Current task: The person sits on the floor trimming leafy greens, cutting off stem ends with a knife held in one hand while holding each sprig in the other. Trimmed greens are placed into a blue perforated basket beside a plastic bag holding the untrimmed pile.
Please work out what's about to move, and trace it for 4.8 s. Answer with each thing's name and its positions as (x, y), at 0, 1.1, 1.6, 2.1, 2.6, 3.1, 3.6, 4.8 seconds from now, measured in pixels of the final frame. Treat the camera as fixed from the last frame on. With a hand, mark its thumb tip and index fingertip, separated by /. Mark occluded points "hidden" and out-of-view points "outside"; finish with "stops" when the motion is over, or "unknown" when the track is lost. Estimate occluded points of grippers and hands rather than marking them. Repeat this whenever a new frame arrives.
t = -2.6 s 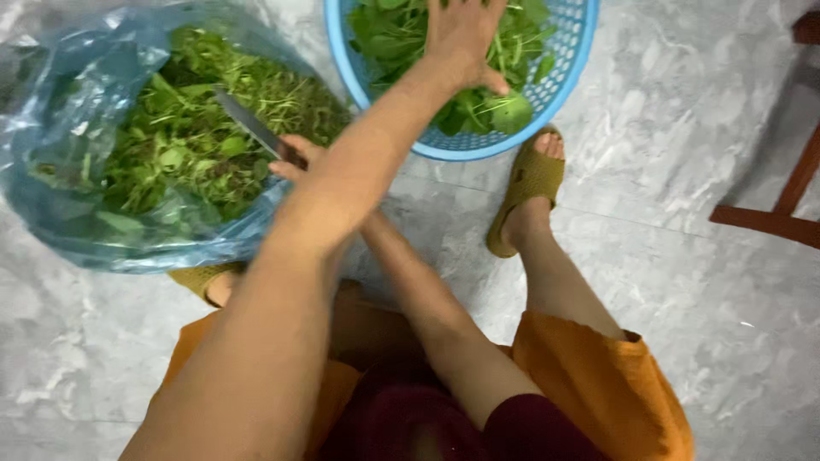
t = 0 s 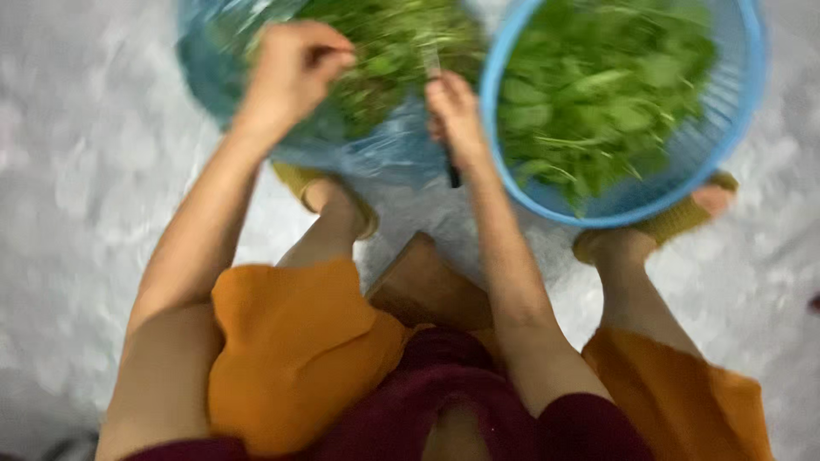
black-handled knife: (442, 115) (419, 103) (418, 101) (417, 98) (404, 90) (407, 85) (417, 84) (401, 83)
small bunch of leafy sprigs: hidden hidden hidden hidden (377, 81) (383, 79) (385, 82) (345, 47)
left hand: (351, 58)/(351, 52) (353, 88)/(347, 78) (336, 39)/(332, 24) (375, 60)/(375, 45) (381, 85)/(387, 74) (389, 75)/(394, 75) (382, 84)/(387, 78) (354, 58)/(348, 36)
right hand: (430, 89)/(434, 76) (414, 91)/(407, 80) (414, 90)/(406, 79) (412, 90)/(401, 75) (408, 89)/(391, 67) (411, 88)/(393, 64) (422, 75)/(406, 57) (419, 75)/(388, 55)

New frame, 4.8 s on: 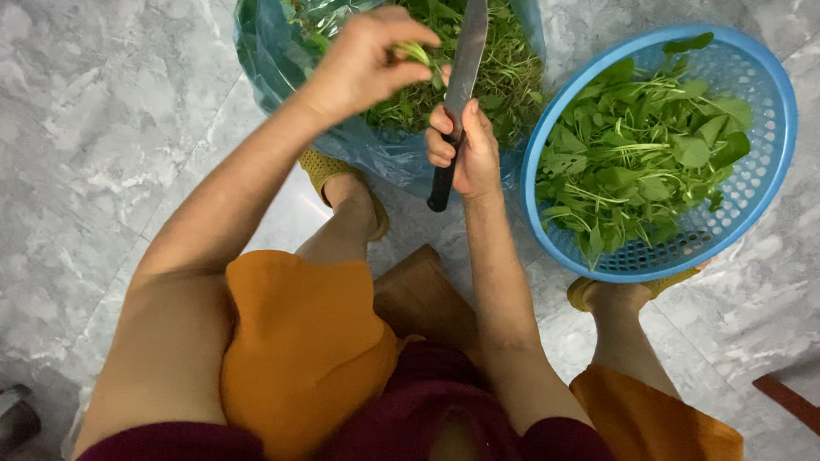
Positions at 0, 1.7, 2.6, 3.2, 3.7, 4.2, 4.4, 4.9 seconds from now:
black-handled knife: (457, 102) (470, 117) (465, 115) (448, 119) (449, 122) (481, 123) (484, 124) (469, 116)
small bunch of leafy sprigs: (415, 54) hidden hidden (416, 103) (424, 112) (429, 94) (431, 86) (436, 68)
left hand: (420, 67)/(421, 44) (426, 18)/(431, 12) (398, 91)/(399, 80) (429, 103)/(428, 103) (433, 90)/(436, 89) unknown
right hand: (479, 100)/(450, 71) (483, 108)/(463, 95) (472, 115)/(449, 98) (454, 124)/(445, 94) (455, 117)/(447, 111) (494, 109)/(480, 108) (498, 108)/(489, 96) (476, 113)/(459, 90)

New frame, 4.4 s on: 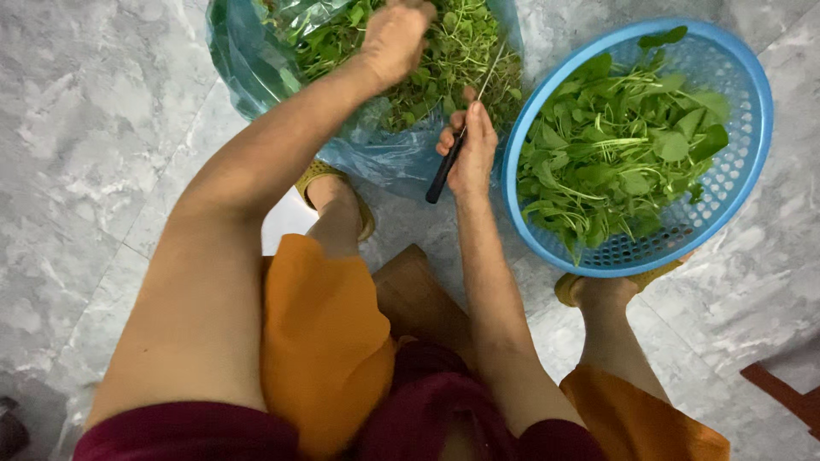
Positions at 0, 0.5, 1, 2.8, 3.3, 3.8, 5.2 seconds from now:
black-handled knife: (466, 122) (450, 114) (446, 107) (465, 114) (466, 112) (467, 112) (454, 110)
small bunch of leafy sprigs: (412, 85) (416, 67) (404, 97) hidden (394, 51) (374, 75) (411, 96)
left hand: (424, 34)/(434, 20) (420, 61)/(424, 53) (428, 84)/(430, 87) (420, 26)/(422, 25) (435, 29)/(429, 22) (418, 38)/(406, 25) (444, 91)/(434, 91)
right hand: (479, 105)/(470, 94) (457, 111)/(439, 89) (456, 111)/(442, 84) (478, 107)/(460, 90) (480, 108)/(463, 88) (481, 108)/(464, 90) (462, 116)/(442, 104)

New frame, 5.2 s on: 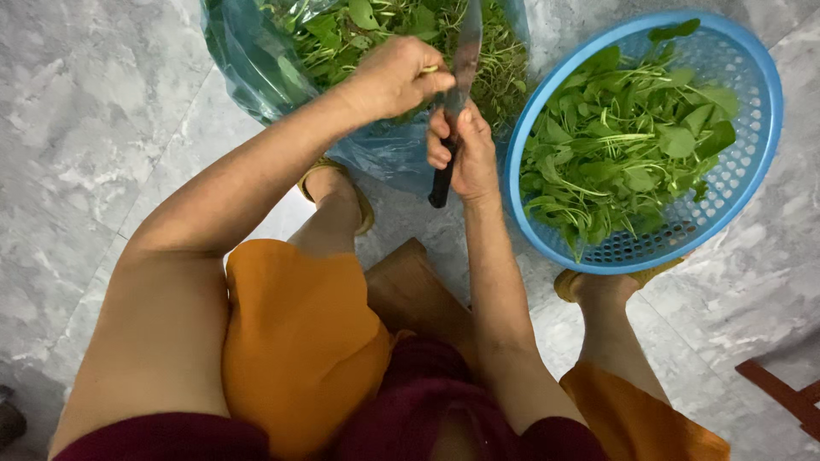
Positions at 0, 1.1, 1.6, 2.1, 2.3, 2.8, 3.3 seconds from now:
black-handled knife: (456, 102) (447, 105) (445, 103) (429, 103) (443, 98) (446, 105) (436, 109)
small bunch of leafy sprigs: (413, 87) (389, 81) (391, 96) (379, 114) (362, 90) (359, 148) (375, 133)
left hand: (446, 82)/(436, 82) (423, 69)/(422, 76) (424, 85)/(421, 93) (411, 58)/(409, 82) (383, 27)/(385, 53) (403, 112)/(390, 112) (409, 100)/(405, 93)
right hand: (464, 108)/(444, 95) (464, 108)/(430, 86) (449, 88)/(443, 72) (407, 113)/(407, 117) (421, 109)/(419, 112) (426, 109)/(427, 95) (417, 112)/(412, 107)

